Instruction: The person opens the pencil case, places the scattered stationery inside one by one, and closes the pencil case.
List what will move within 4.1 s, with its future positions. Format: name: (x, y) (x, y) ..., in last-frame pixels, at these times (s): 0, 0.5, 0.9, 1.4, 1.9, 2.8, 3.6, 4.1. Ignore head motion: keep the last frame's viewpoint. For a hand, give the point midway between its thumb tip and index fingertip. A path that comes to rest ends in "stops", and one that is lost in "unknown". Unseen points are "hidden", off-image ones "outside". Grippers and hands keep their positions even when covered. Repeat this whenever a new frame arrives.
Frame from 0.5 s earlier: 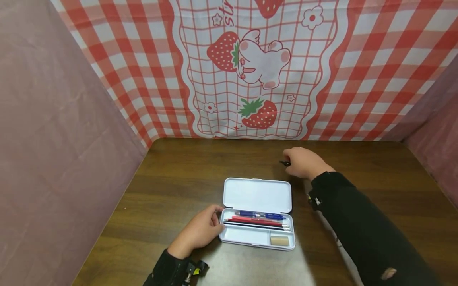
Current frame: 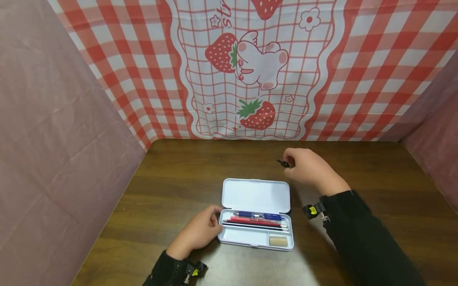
gray metal drawing compass: (288, 165) (275, 187) (251, 211) (232, 233) (226, 233) (228, 234) (234, 235) (242, 236)
right hand: (289, 168) (276, 190) (256, 213) (238, 230) (237, 232) (238, 231) (239, 229) (263, 196)

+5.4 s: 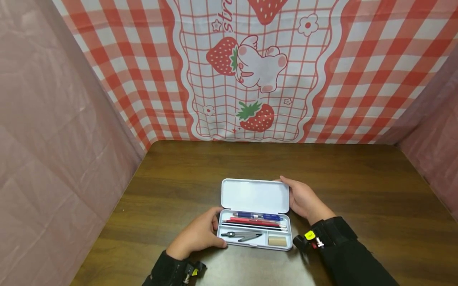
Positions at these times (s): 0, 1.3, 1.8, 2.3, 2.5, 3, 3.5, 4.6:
right hand: (282, 177) (271, 202) (268, 215) (265, 236) (265, 237) (267, 234) (268, 236) (286, 231)

